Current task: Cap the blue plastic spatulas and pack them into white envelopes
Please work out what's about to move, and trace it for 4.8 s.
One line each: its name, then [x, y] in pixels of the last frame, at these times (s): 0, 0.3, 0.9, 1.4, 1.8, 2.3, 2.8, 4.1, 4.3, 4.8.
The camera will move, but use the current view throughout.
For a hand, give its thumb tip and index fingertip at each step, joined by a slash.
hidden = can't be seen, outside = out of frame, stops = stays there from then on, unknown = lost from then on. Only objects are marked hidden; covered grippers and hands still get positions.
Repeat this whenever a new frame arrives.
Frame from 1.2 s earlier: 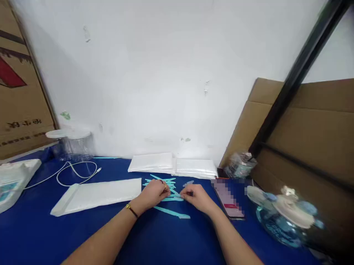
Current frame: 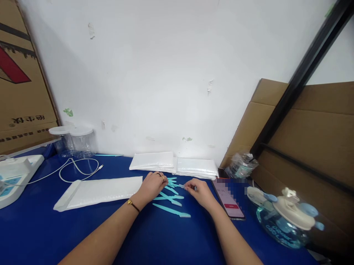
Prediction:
blue plastic spatula: [172, 184] [175, 191] [171, 194] [171, 194] hidden hidden hidden hidden hidden hidden
blue plastic spatula: hidden hidden hidden [171, 185] [173, 193] hidden hidden hidden hidden hidden
clear plastic cap: hidden hidden [187, 187] [182, 187] [179, 194] hidden hidden hidden hidden hidden
clear plastic cap: hidden hidden hidden hidden hidden hidden hidden [196, 192] [195, 192] [187, 184]
left hand: [167, 182]/[166, 186] [171, 189]/[169, 192] [164, 187]/[163, 188] [166, 185]/[165, 186] [170, 192]/[169, 192] [162, 184]/[163, 183] [163, 184]/[163, 184] [164, 183]/[165, 182] [160, 184]/[160, 184] [165, 182]/[164, 183]
right hand: [187, 187]/[185, 188] [185, 190]/[183, 192] [190, 188]/[189, 189] [185, 187]/[184, 190] [183, 192]/[180, 196] [190, 185]/[188, 186] [187, 183]/[186, 186] [197, 181]/[194, 183] [196, 191]/[198, 192] [188, 185]/[188, 184]

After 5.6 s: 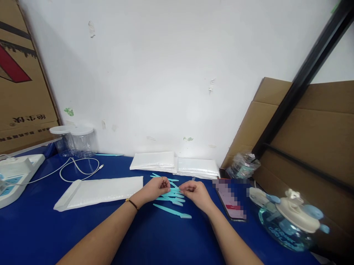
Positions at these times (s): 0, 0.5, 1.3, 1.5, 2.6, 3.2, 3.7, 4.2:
blue plastic spatula: hidden [169, 183] [167, 183] [168, 180] [176, 185] hidden hidden hidden
blue plastic spatula: hidden hidden hidden hidden [172, 181] [167, 188] [171, 177] [174, 181]
clear plastic cap: hidden [195, 186] [193, 189] [191, 182] [187, 186] hidden hidden hidden
clear plastic cap: [193, 179] [193, 179] [193, 179] [193, 179] [193, 179] [194, 189] [196, 184] [190, 181]
left hand: [171, 189]/[169, 190] [164, 183]/[166, 180] [162, 185]/[164, 181] [165, 180]/[164, 183] [168, 182]/[170, 181] [161, 186]/[161, 187] [163, 179]/[164, 180] [166, 182]/[165, 183]
right hand: [181, 191]/[180, 189] [196, 187]/[197, 187] [195, 192]/[194, 192] [192, 185]/[191, 185] [195, 179]/[192, 178] [196, 189]/[195, 189] [196, 180]/[196, 177] [195, 177]/[194, 180]

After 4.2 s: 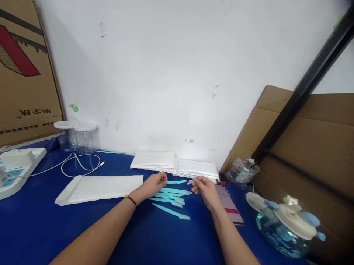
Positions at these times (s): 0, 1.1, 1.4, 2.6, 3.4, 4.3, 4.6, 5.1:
white padded envelope: [101, 188] [101, 188] [101, 188] [101, 188] [101, 188] [166, 176] [177, 188] [189, 193]
bunch of blue plastic spatulas: [169, 197] [176, 199] [177, 204] [180, 204] [208, 209] [294, 245] [278, 223] hidden
left hand: [166, 182]/[166, 183] [173, 207]/[173, 194] [173, 206]/[175, 203] [186, 209]/[186, 203] [135, 218]/[144, 175] [150, 170]/[157, 168] [163, 179]/[168, 178] [178, 189]/[184, 187]
right hand: [195, 178]/[195, 181] [178, 212]/[176, 194] [181, 209]/[179, 202] [171, 208]/[172, 185] [198, 195]/[196, 190] [258, 198]/[239, 204] [245, 187]/[229, 189] [194, 175]/[198, 159]

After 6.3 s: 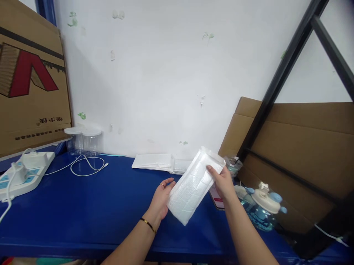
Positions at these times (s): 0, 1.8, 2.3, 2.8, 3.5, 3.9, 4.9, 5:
white padded envelope: [195, 185] [194, 163] stops
white padded envelope: [152, 160] [150, 158] [156, 165] [168, 174] [187, 178] [177, 176] [164, 180] [162, 178]
right hand: [209, 166]/[212, 157] [164, 162]/[162, 161] [176, 160]/[175, 159] [188, 169]/[185, 167] [211, 176]/[205, 170] [194, 180]/[191, 173] [193, 180]/[193, 180] [191, 180]/[192, 179]

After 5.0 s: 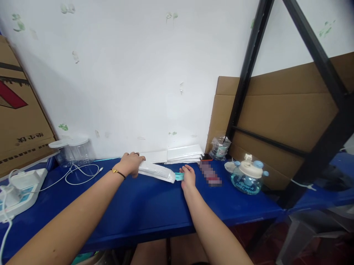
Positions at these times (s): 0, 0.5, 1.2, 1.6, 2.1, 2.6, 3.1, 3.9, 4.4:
white padded envelope: [153, 171] [146, 162] [137, 147] [130, 176] [119, 181] stops
bunch of blue plastic spatulas: [179, 177] [169, 176] [161, 178] [160, 190] [164, 189] stops
blue plastic spatula: hidden hidden hidden hidden [166, 183] [169, 172] [165, 168] [161, 162] [161, 162]
blue plastic spatula: hidden hidden hidden hidden hidden hidden hidden [167, 185] [171, 176]
left hand: [133, 176]/[145, 162] [135, 162]/[145, 152] [132, 143]/[140, 135] [111, 190]/[124, 168] [158, 181]/[159, 177] [165, 174]/[164, 175] [166, 177]/[164, 174] [165, 184]/[163, 182] [169, 175]/[167, 177]
right hand: [183, 167]/[184, 165] [168, 176]/[168, 172] [166, 182]/[164, 175] [168, 194]/[163, 186] [178, 176]/[177, 177] [177, 172]/[177, 174] [178, 175]/[180, 174] [174, 179]/[175, 179] [176, 176]/[178, 178]

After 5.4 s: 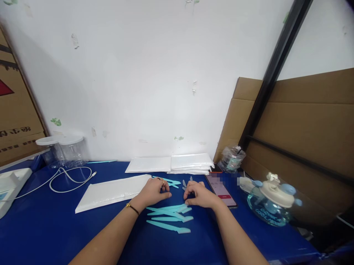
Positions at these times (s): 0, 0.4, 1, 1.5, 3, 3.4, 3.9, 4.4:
blue plastic spatula: [170, 208] [174, 198] [170, 185] hidden hidden hidden hidden hidden
blue plastic spatula: hidden hidden [168, 211] [174, 200] [167, 187] hidden hidden hidden
blue plastic spatula: hidden hidden hidden [164, 214] [164, 214] [174, 201] [175, 190] [173, 188]
clear plastic cap: hidden hidden hidden hidden [181, 214] [182, 202] [183, 191] [182, 192]
left hand: [171, 195]/[168, 191] [171, 197]/[168, 198] [167, 186]/[165, 186] [173, 199]/[171, 200] [166, 191]/[165, 185] [170, 200]/[168, 200] [172, 191]/[170, 192] [172, 199]/[169, 198]
right hand: [185, 201]/[186, 198] [184, 198]/[184, 199] [186, 188]/[187, 189] [181, 201]/[184, 199] [189, 187]/[190, 186] [181, 201]/[182, 202] [182, 191]/[183, 193] [187, 214]/[187, 207]

